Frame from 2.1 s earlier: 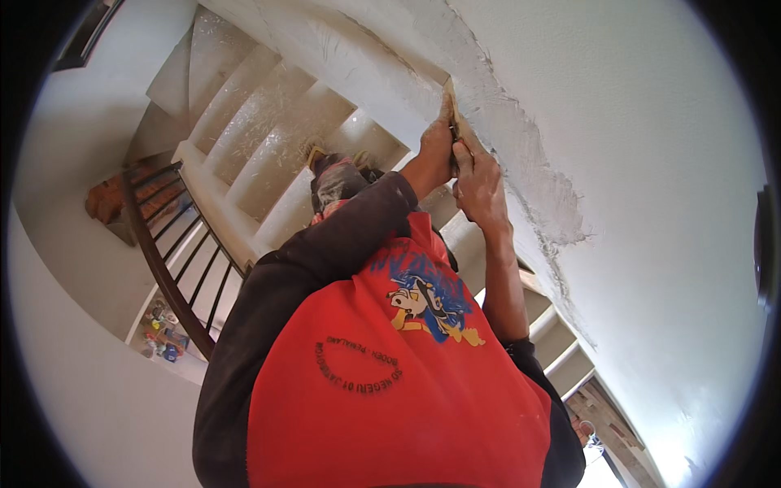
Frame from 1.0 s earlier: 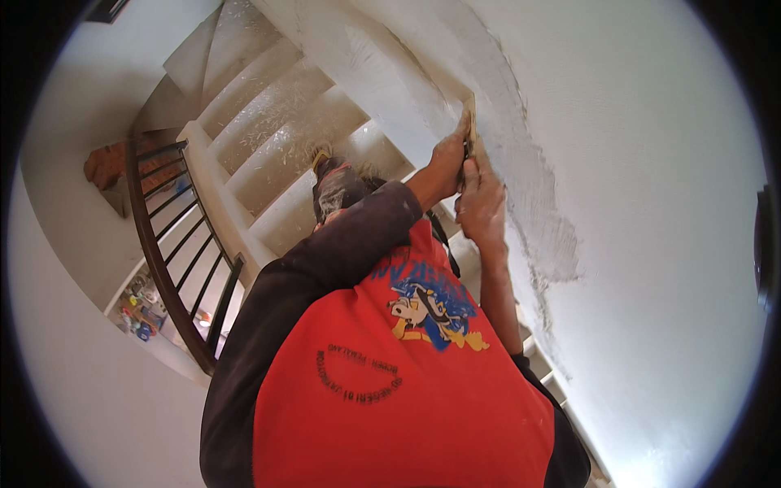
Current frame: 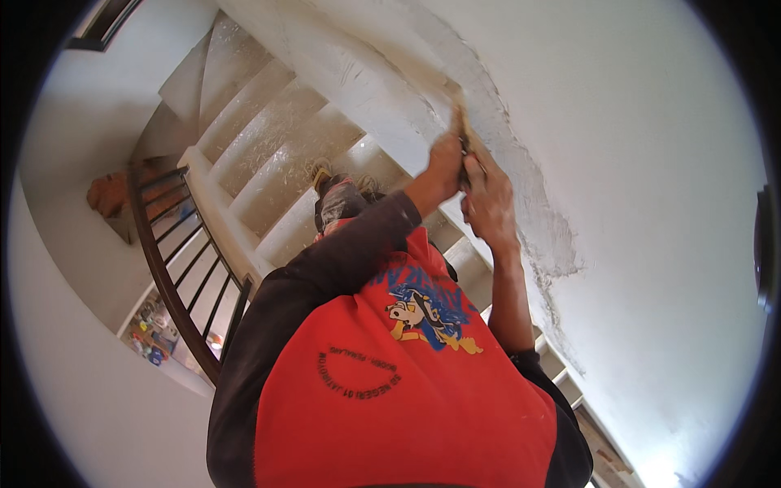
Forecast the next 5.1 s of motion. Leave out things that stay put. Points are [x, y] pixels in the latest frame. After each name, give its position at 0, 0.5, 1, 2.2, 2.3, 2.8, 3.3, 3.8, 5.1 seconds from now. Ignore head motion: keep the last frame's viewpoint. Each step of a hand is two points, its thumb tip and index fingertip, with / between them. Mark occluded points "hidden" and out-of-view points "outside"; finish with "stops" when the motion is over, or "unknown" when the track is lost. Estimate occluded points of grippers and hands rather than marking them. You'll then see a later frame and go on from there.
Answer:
putty scraper with red and black handle: [464, 140] [440, 111] [456, 113] [447, 83] [429, 72] [441, 70] [388, 36] [400, 40] [405, 134]
left hand: [452, 109]/[476, 129] [436, 86]/[459, 110] [433, 72]/[455, 95] [422, 43]/[446, 65] [418, 40]/[450, 54] [412, 30]/[442, 53] [385, 5]/[424, 29] [397, 13]/[430, 28] [395, 97]/[423, 103]
right hand: [475, 156]/[468, 138] [454, 134]/[449, 107] [456, 118]/[448, 94] [436, 93]/[436, 64] [437, 90]/[436, 68] [427, 71]/[423, 47] [394, 64]/[388, 40] [411, 59]/[410, 42] [411, 147]/[414, 126]

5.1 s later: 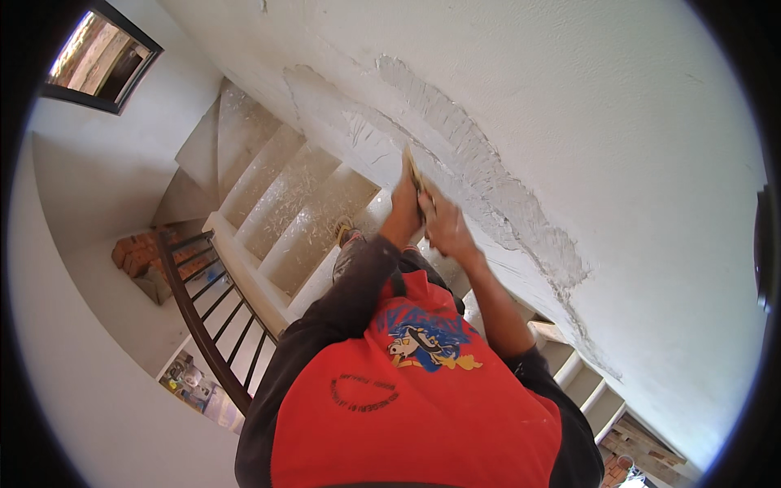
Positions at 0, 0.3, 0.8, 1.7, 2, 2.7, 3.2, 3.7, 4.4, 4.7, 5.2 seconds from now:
putty scraper with red and black handle: [417, 185] [432, 222] [464, 195] [466, 186] [459, 174] [439, 160] [446, 162] [458, 169] [443, 157] [430, 151] [416, 128]
left hand: [404, 154]/[428, 155] [421, 198]/[440, 210] [450, 173]/[469, 197] [448, 161]/[469, 174] [444, 155]/[465, 167] [436, 138]/[464, 153] [434, 141]/[462, 157] [444, 150]/[465, 163] [430, 133]/[455, 153] [424, 131]/[453, 147] [408, 111]/[436, 128]
right hand: [425, 196]/[424, 177] [438, 239]/[442, 220] [469, 208]/[465, 187] [463, 190]/[457, 165] [463, 185]/[454, 166] [448, 169]/[437, 150] [455, 179]/[449, 158] [461, 181]/[454, 160] [449, 171]/[442, 150] [437, 165]/[432, 145] [425, 144]/[415, 127]

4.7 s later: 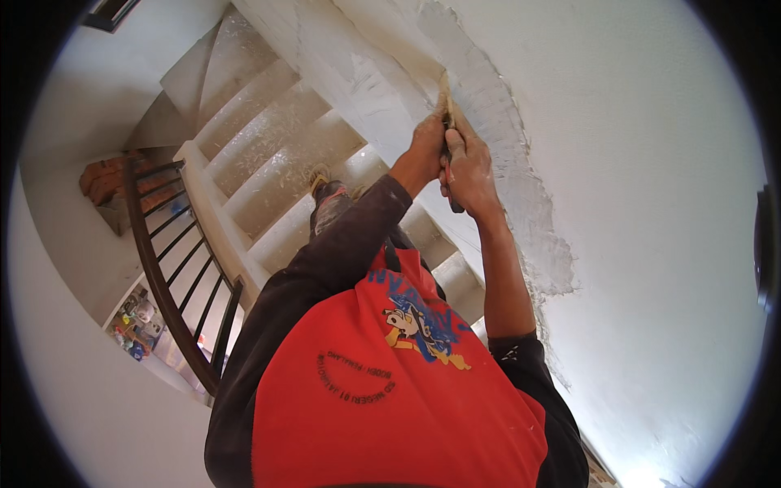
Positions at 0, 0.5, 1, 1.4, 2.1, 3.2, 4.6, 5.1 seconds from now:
putty scraper with red and black handle: [447, 118] [439, 91] [444, 88] [436, 80] [415, 64] [475, 176] [453, 151] [462, 157]
left hand: [445, 95]/[470, 122] [435, 69]/[458, 96] [432, 59]/[460, 85] [431, 49]/[457, 72] [401, 32]/[430, 51] [470, 158]/[487, 178] [458, 132]/[477, 152] [456, 137]/[472, 160]
right hand: [455, 136]/[453, 113] [449, 111]/[439, 88] [452, 102]/[445, 82] [441, 90]/[432, 71] [408, 60]/[400, 40] [480, 181]/[476, 165] [468, 154]/[461, 142] [465, 168]/[465, 145]

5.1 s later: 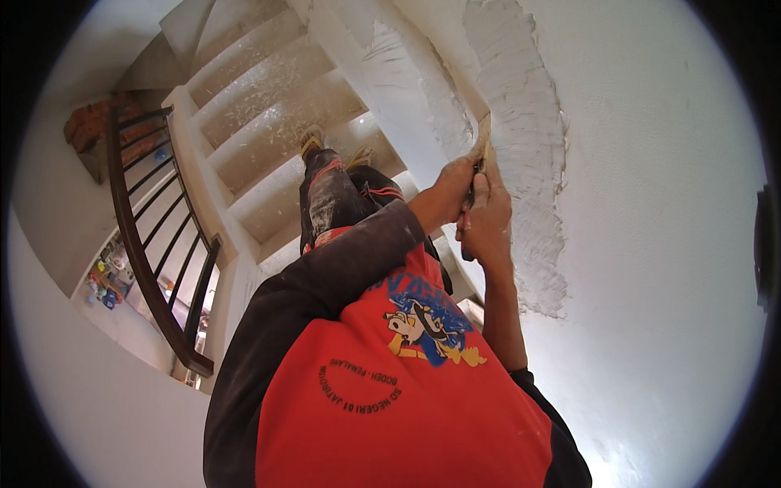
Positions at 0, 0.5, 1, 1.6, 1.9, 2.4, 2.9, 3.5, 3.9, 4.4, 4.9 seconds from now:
putty scraper with red and black handle: [480, 165] [480, 164] [482, 165] [482, 151] [489, 151] [478, 139] [464, 99] [471, 83] [447, 57] [457, 192] [485, 210]
left hand: [476, 140]/[488, 169] [477, 140]/[492, 167] [478, 135]/[495, 160] [470, 116]/[486, 141] [477, 118]/[495, 140] [470, 93]/[490, 117] [471, 77]/[492, 104] [462, 47]/[482, 72] [447, 25]/[467, 50] [455, 159]/[460, 185] [483, 182]/[497, 212]
right hand: [482, 181]/[485, 153] [478, 180]/[483, 156] [486, 179]/[485, 151] [482, 159]/[477, 134] [489, 154]/[486, 125] [485, 142]/[483, 113] [477, 113]/[470, 93] [462, 87]/[453, 74] [446, 59]/[431, 48] [454, 196]/[456, 174] [488, 230]/[489, 201]

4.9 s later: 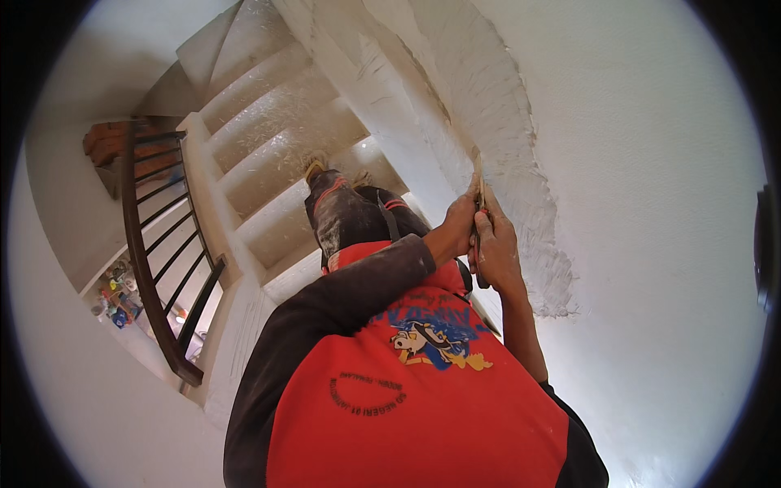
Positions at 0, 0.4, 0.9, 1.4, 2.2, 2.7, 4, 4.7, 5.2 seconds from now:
putty scraper with red and black handle: [480, 201] [472, 177] [477, 183] [483, 190] [473, 171] [480, 172] [475, 154] [469, 150] [444, 122]
left hand: [475, 174]/[493, 204] [469, 155]/[497, 181] [469, 158]/[499, 189] [476, 162]/[503, 197] [472, 143]/[495, 174] [475, 142]/[500, 173] [465, 122]/[482, 156] [464, 124]/[483, 154] [445, 101]/[469, 130]
right hand: [483, 219]/[482, 191] [475, 181]/[472, 159] [478, 190]/[477, 171] [477, 191]/[476, 173] [476, 176]/[472, 160] [483, 176]/[478, 161] [478, 162]/[475, 142] [469, 156]/[466, 140] [449, 133]/[447, 117]

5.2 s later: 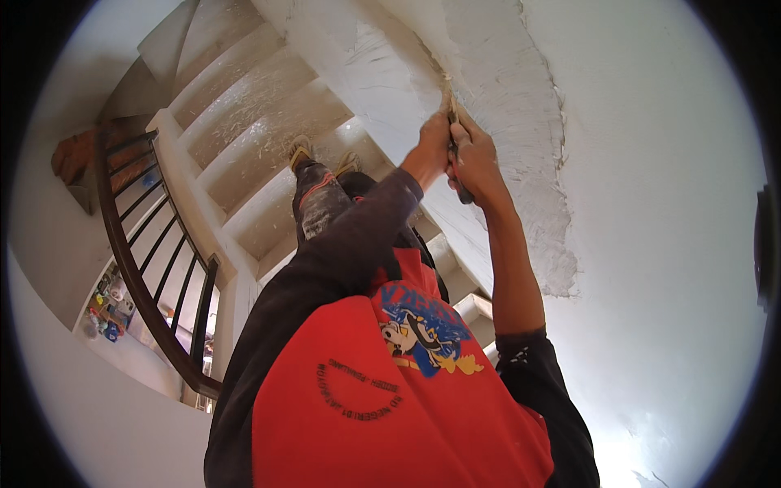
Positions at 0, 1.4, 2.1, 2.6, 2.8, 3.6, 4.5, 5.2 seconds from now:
putty scraper with red and black handle: [453, 121] [457, 117] [428, 83] [455, 116] [455, 116] [409, 60] [462, 128] [452, 100]
left hand: [452, 98]/[475, 127] [450, 83]/[468, 120] [424, 61]/[445, 90] [449, 90]/[464, 123] [445, 85]/[464, 118] [401, 36]/[430, 62] [454, 91]/[469, 123] [448, 71]/[455, 86]
right hand: [462, 136]/[456, 117] [462, 126]/[454, 111] [434, 96]/[426, 79] [459, 134]/[456, 114] [457, 120]/[451, 103] [416, 73]/[413, 59] [465, 140]/[464, 124] [459, 115]/[457, 93]

